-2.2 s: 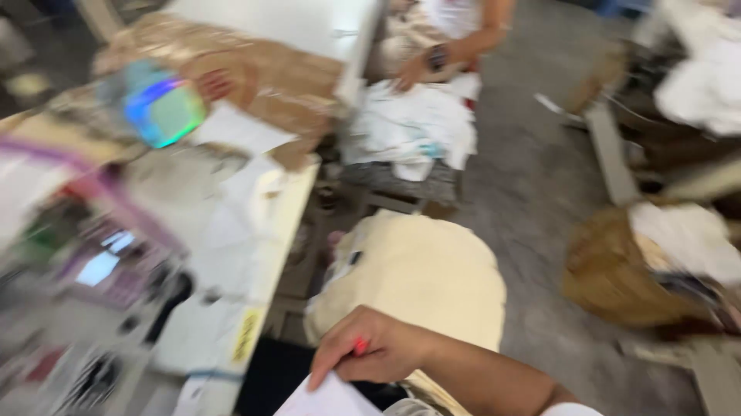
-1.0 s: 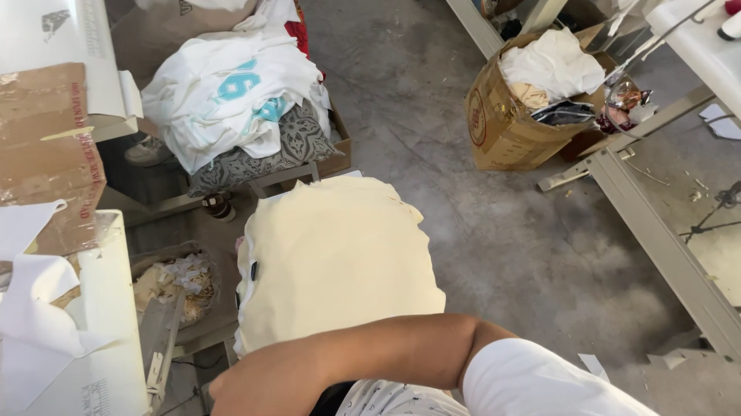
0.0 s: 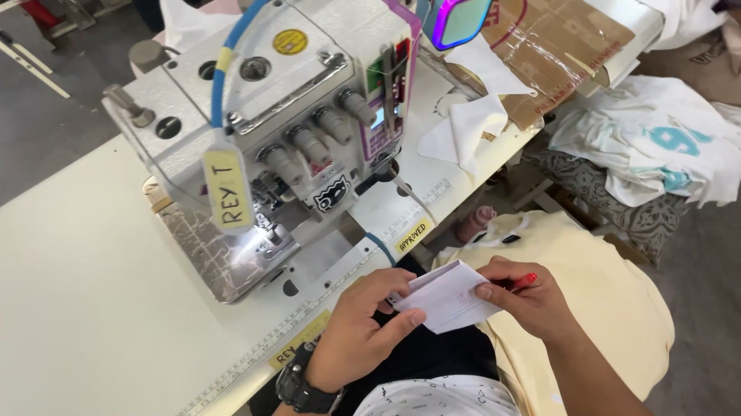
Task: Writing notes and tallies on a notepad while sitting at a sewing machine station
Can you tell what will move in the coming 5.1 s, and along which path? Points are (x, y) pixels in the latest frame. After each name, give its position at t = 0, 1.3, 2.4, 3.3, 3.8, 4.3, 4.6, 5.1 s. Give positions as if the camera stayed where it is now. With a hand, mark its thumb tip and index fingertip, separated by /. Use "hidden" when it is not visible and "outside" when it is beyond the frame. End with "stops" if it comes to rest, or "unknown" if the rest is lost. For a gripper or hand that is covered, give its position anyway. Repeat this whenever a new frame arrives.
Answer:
red pen: (521, 282) (433, 344) (440, 355) (465, 309) (462, 301) (460, 294) (446, 267) (444, 244)
folded lined paper with red writing: (449, 296) (388, 311) (400, 311) (391, 332) (372, 332) (374, 331) (379, 317) (360, 328)
left hand: (421, 311)/(411, 298) (378, 326)/(385, 324) (399, 336)/(387, 331) (365, 355)/(368, 332) (353, 390)/(381, 323) (314, 322)/(312, 319) (299, 321)/(308, 314) (272, 315)/(287, 304)
right hand: (480, 290)/(470, 281) (428, 328)/(399, 319) (410, 339)/(416, 326) (415, 325)/(412, 316) (411, 321)/(416, 320) (419, 328)/(397, 279) (403, 299)/(384, 278) (399, 272)/(381, 256)

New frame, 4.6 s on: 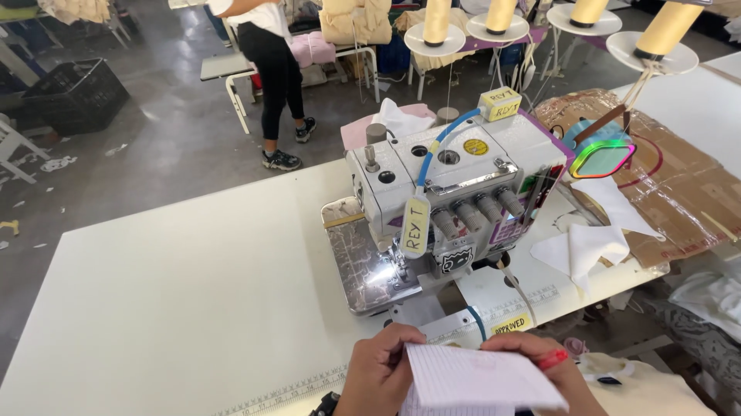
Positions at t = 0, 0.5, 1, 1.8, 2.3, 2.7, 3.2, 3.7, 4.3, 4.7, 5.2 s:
red pen: (550, 361) (560, 333) (573, 333) (571, 332) (485, 369) (485, 369) (548, 342) (535, 381) (559, 373) (543, 369) (564, 369)
folded lined paper with red writing: (477, 379) (464, 377) (469, 388) (461, 383) (474, 393) (481, 408) (436, 374) (462, 331) (462, 369) (465, 372) (482, 399)
left hand: (412, 351)/(424, 347) (398, 334)/(414, 330) (402, 347)/(423, 342) (442, 350)/(449, 331) (436, 366)/(435, 360) (437, 365)/(439, 364) (393, 334)/(396, 340) (394, 346)/(400, 337) (433, 362)/(440, 360) (437, 362)/(446, 359) (429, 374)/(451, 368)
right hand: (498, 376)/(483, 349) (509, 343)/(494, 324) (515, 334)/(502, 332) (518, 335)/(503, 314) (462, 365)/(458, 362) (469, 365)/(468, 369) (511, 345)/(507, 354) (474, 373)/(474, 346) (518, 351)/(505, 331) (491, 372)/(481, 356) (515, 371)/(501, 369)

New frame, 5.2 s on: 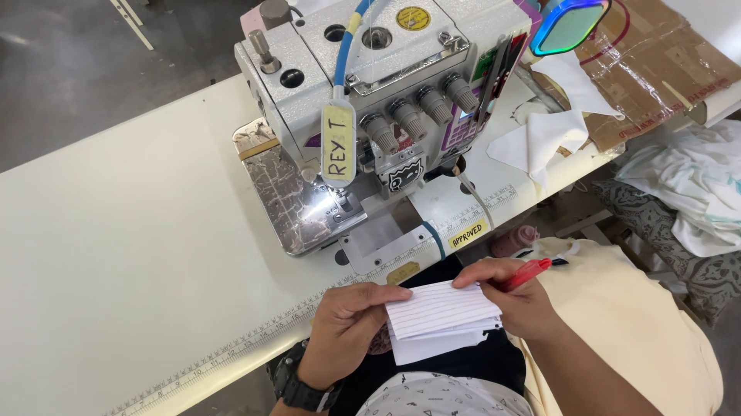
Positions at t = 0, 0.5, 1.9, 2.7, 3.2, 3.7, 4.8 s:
red pen: (523, 274) (518, 272) (517, 261) (483, 307) (498, 297) (501, 301) (520, 306)
folded lined paper with red writing: (442, 318) (434, 317) (432, 300) (425, 293) (449, 311) (439, 307) (447, 308)
left hand: (385, 304)/(407, 296) (372, 309)/(407, 303) (368, 291)/(396, 287) (411, 292)/(413, 271) (423, 298)/(418, 298) (428, 299)/(424, 301) (416, 297)/(414, 293)
right hand: (475, 282)/(460, 283) (474, 282)/(453, 286) (463, 267)/(452, 271) (436, 295)/(428, 275) (444, 302)/(433, 286) (448, 304)/(440, 292) (458, 305)/(450, 291)

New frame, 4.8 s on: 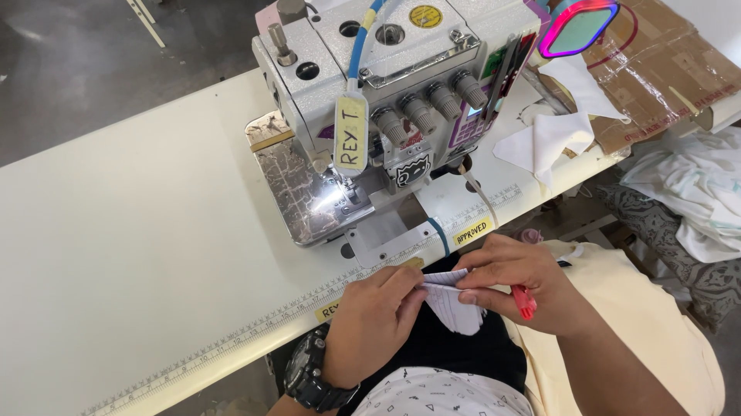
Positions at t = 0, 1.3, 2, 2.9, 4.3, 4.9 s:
red pen: (523, 300) (554, 310) (561, 298) (519, 290) (552, 280) (581, 247)
folded lined paper with red writing: (452, 302) (462, 317) (453, 317) (453, 327) (456, 304) (494, 267)
left hand: (421, 290)/(419, 287) (424, 306)/(420, 288) (435, 305)/(439, 299) (439, 294)/(443, 295) (443, 308)/(439, 317) (482, 300)/(473, 312)
right hand: (462, 299)/(455, 285) (470, 304)/(470, 298) (469, 299)/(470, 269) (456, 284)/(446, 284) (475, 261)/(468, 261) (518, 227)/(509, 232)

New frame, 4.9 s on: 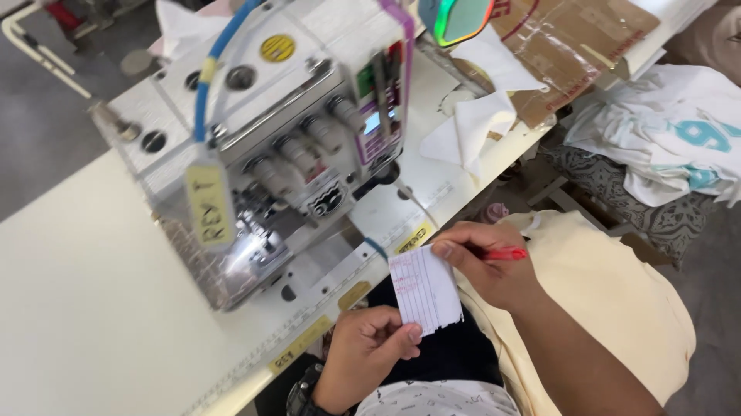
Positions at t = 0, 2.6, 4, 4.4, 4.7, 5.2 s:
red pen: (502, 254) (722, 76) (653, 82) outside outside (656, 143)
folded lined paper with red writing: (425, 290) (675, 82) (632, 93) hidden hidden hidden
folded lined paper with black writing: hidden hidden hidden (687, 68) (700, 66) (584, 138)
right hand: (437, 246)/(432, 251) (693, 86)/(704, 91) (636, 102)/(642, 103) (709, 64)/(717, 59) (724, 58)/(731, 57) (604, 132)/(606, 138)

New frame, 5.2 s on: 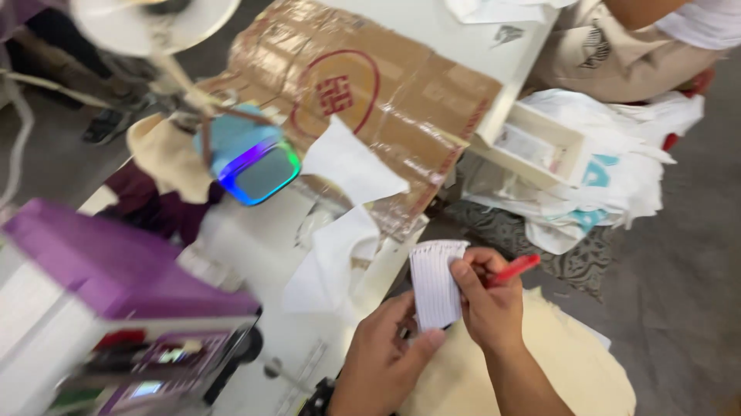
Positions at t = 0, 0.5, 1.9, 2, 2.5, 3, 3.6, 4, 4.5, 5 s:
red pen: (512, 270) (416, 377) (440, 375) (440, 375) (435, 378) (394, 397) (389, 390) outside (404, 393) (413, 364)
folded lined paper with black writing: (437, 283) (346, 355) (316, 390) (314, 393) (313, 404) outside outside outside outside outside
left hand: (436, 333)/(436, 299) (376, 387)/(357, 397) outside outside outside outside outside outside outside outside
right hand: (459, 263)/(463, 267) (359, 415)/(381, 353) (383, 370)/(387, 384) (383, 371)/(387, 387) (380, 378)/(384, 388) outside (332, 407)/(350, 376) outside outside (365, 386)/(375, 393)

